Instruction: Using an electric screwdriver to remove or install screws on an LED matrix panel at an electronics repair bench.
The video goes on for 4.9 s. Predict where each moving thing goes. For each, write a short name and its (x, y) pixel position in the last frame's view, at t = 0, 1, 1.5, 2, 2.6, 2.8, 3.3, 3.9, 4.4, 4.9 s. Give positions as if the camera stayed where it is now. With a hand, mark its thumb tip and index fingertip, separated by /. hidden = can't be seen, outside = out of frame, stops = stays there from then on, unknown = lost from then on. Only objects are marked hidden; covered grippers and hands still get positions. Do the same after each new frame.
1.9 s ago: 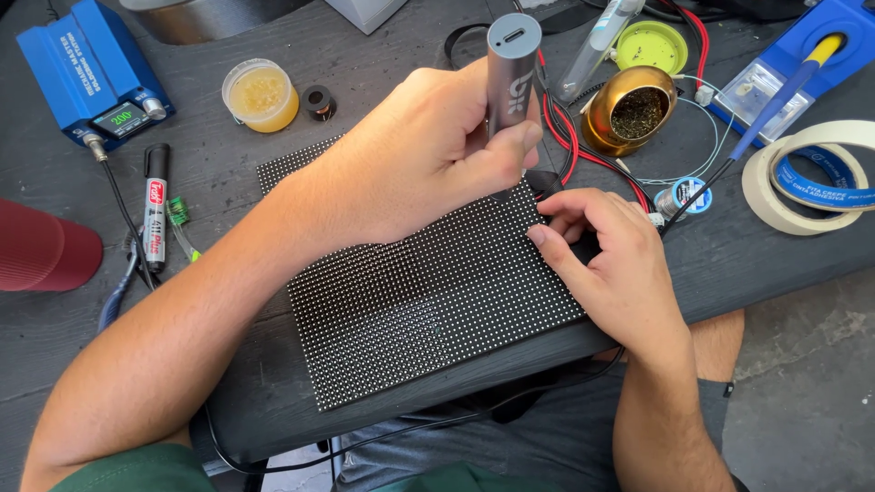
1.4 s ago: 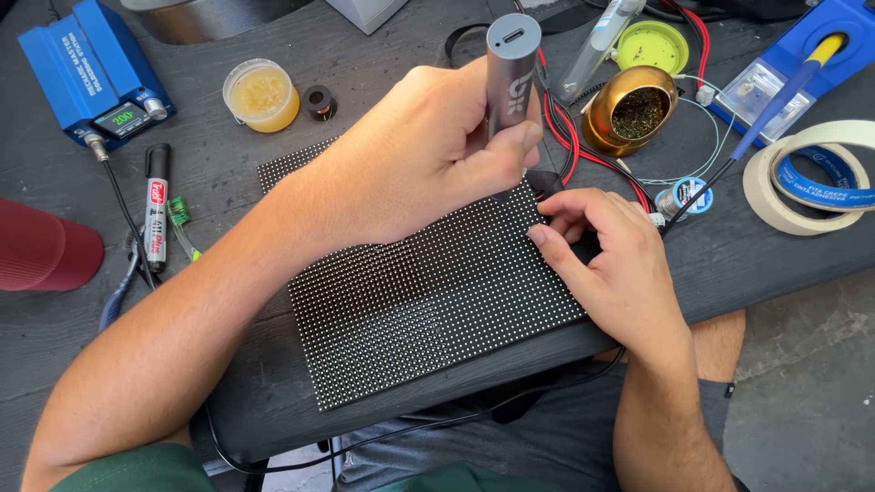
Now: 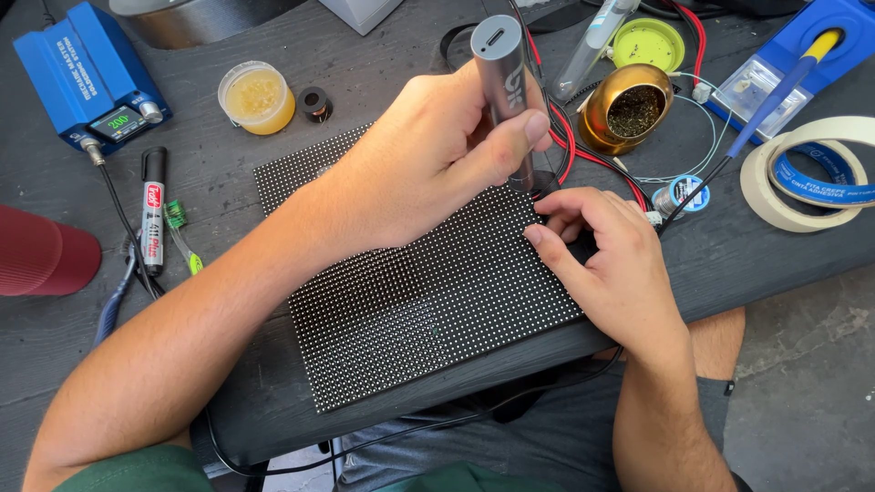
gray electric screwdriver: (511, 104) (514, 101) (518, 106) (520, 106) (517, 108) (520, 112) (519, 111) (519, 104) (461, 188) (277, 259)
left hand: (537, 121)/(532, 133) (538, 128)/(535, 137) (542, 137)/(535, 145) (544, 138)/(538, 145) (542, 136)/(536, 148) (542, 144)/(542, 148) (544, 144)/(540, 146) (556, 130)/(548, 143) (520, 207)/(483, 191) (295, 265)/(276, 244)
right hand: (531, 231)/(537, 212) (529, 231)/(532, 192) (526, 234)/(529, 189) (525, 234)/(530, 193) (526, 236)/(529, 194) (524, 236)/(530, 194) (526, 232)/(529, 193) (532, 231)/(536, 193) (558, 212)/(548, 207) (480, 171)/(471, 164)

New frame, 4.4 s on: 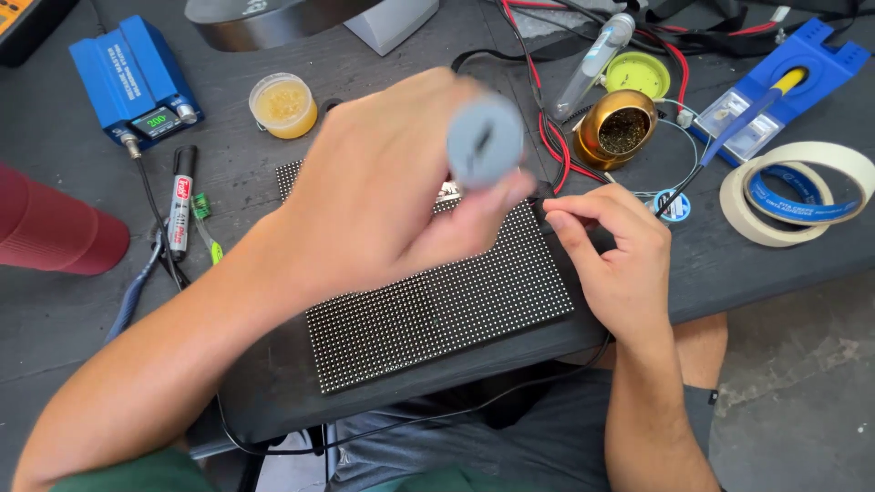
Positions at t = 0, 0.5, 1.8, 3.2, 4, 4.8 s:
gray electric screwdriver: (476, 164) (301, 241) (276, 258) (289, 262) (305, 268) (269, 244)
left hand: (523, 177)/(493, 170) (318, 248)/(302, 227) (282, 256)/(280, 233) (290, 264)/(286, 241) (298, 268)/(290, 246) (302, 235)/(286, 220)
right hand: (556, 210)/(547, 206) (488, 169)/(480, 163) (460, 197)/(460, 195) (448, 145)/(445, 146) (408, 206)/(407, 209) (504, 239)/(517, 203)

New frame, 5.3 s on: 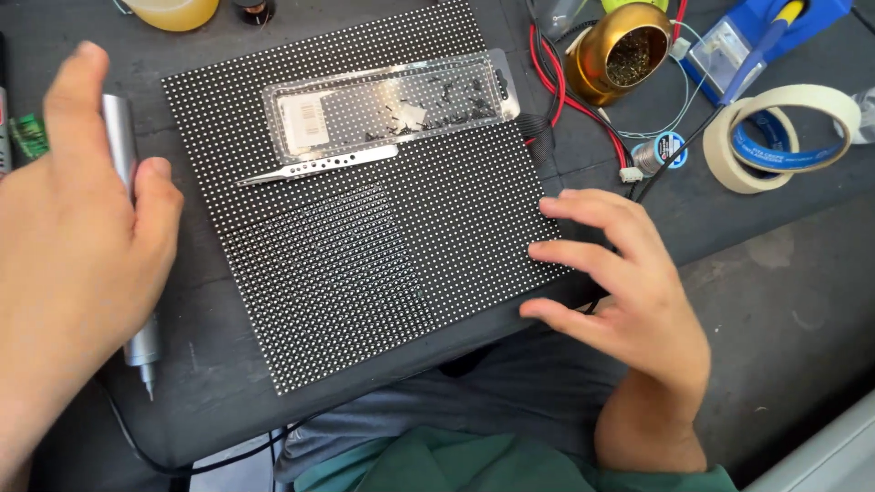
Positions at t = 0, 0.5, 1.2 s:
gray electric screwdriver: (130, 239) (157, 320) (157, 320)
left hand: (153, 166)/(78, 49) (177, 189)/(130, 97) (178, 189)/(145, 110)
right hand: (524, 311)/(536, 251) (459, 323)/(464, 299) (429, 329)/(439, 307)

